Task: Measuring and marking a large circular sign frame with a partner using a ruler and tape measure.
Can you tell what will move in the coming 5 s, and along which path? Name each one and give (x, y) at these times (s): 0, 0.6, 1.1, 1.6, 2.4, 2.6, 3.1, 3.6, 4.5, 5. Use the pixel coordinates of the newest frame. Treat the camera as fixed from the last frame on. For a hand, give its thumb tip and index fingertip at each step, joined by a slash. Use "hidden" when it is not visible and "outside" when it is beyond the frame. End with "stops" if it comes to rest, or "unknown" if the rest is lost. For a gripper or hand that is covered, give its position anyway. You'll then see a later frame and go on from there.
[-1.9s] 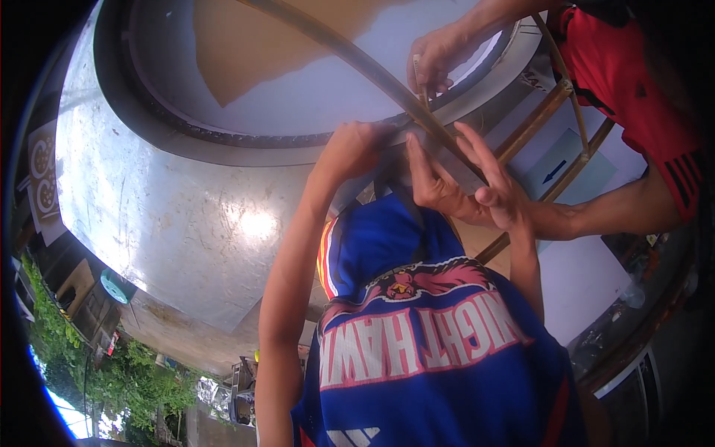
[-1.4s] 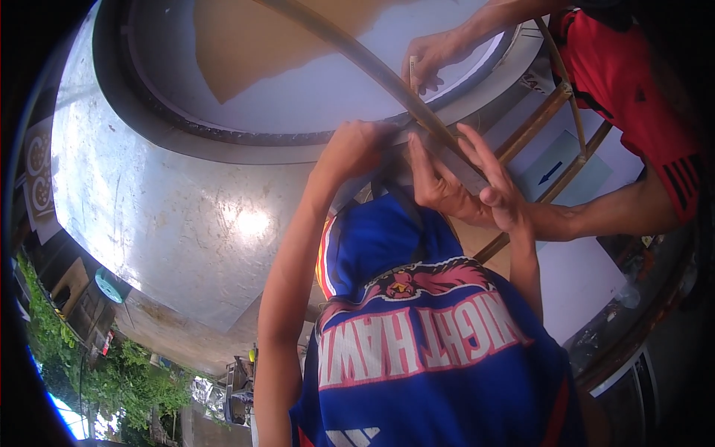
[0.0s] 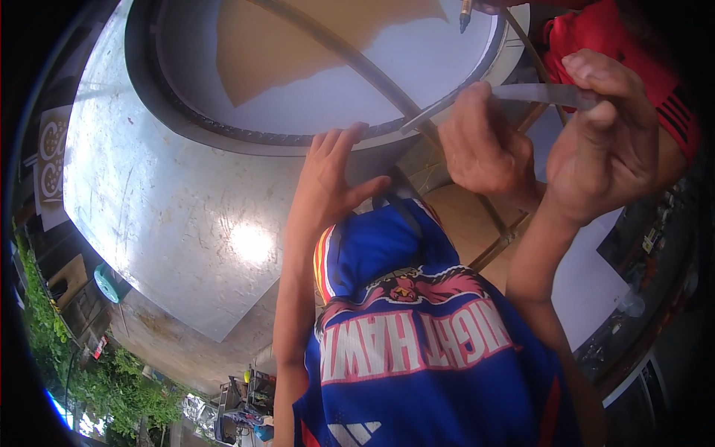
gold marker pen with black tip: (466, 11) (466, 11) (447, 3) (401, 29) (388, 106) (423, 108) hidden hidden hidden hidden
steel ruler: (503, 93) (469, 99) (461, 136) (459, 136) (515, 124) stops
left hand: (379, 172)/(363, 125) (337, 67)/(324, 57) outside/(430, 8) (419, 5)/(397, 18) (399, 114)/(396, 106) (420, 109)/(419, 99) (437, 110)/(446, 105) (427, 107)/(435, 101) (439, 110)/(445, 103) (450, 116)/(451, 114)
right hand: (577, 118)/(583, 65) (509, 92)/(514, 80) (487, 156)/(489, 147) (496, 159)/(487, 149) (557, 162)/(576, 148) (539, 156)/(553, 150) (527, 141)/(533, 133) (515, 136)/(528, 129) (502, 143)/(513, 130) (501, 143)/(513, 129)

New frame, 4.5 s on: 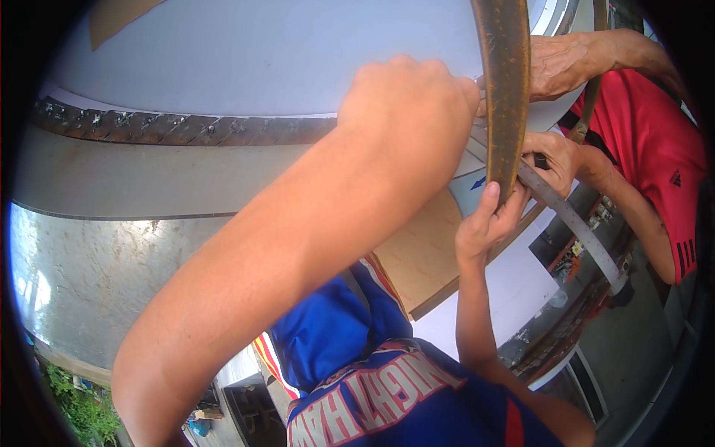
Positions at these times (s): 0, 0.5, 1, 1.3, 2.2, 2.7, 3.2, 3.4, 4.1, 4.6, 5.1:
gold marker pen with black tip: hidden hidden (474, 143) (472, 138) (477, 139) (480, 139) (356, 108) (262, 101) (248, 93) (286, 131) hidden
left hand: (429, 120)/(440, 107) (448, 138)/(450, 135) (445, 129)/(451, 111) (428, 119)/(437, 108) (440, 131)/(438, 131) (450, 136)/(456, 119) (328, 72)/(356, 52) (267, 92)/(288, 53) (239, 92)/(254, 44) (205, 194)/(236, 132) (450, 284)/(277, 175)
right hand: (494, 182)/(508, 161) (495, 182)/(510, 161) (498, 184)/(509, 161) (497, 184)/(509, 161) (500, 184)/(511, 163) (503, 188)/(514, 166) (507, 198)/(512, 175) (511, 193)/(513, 174) (514, 196)/(516, 184) (503, 195)/(519, 182) (468, 194)/(492, 174)

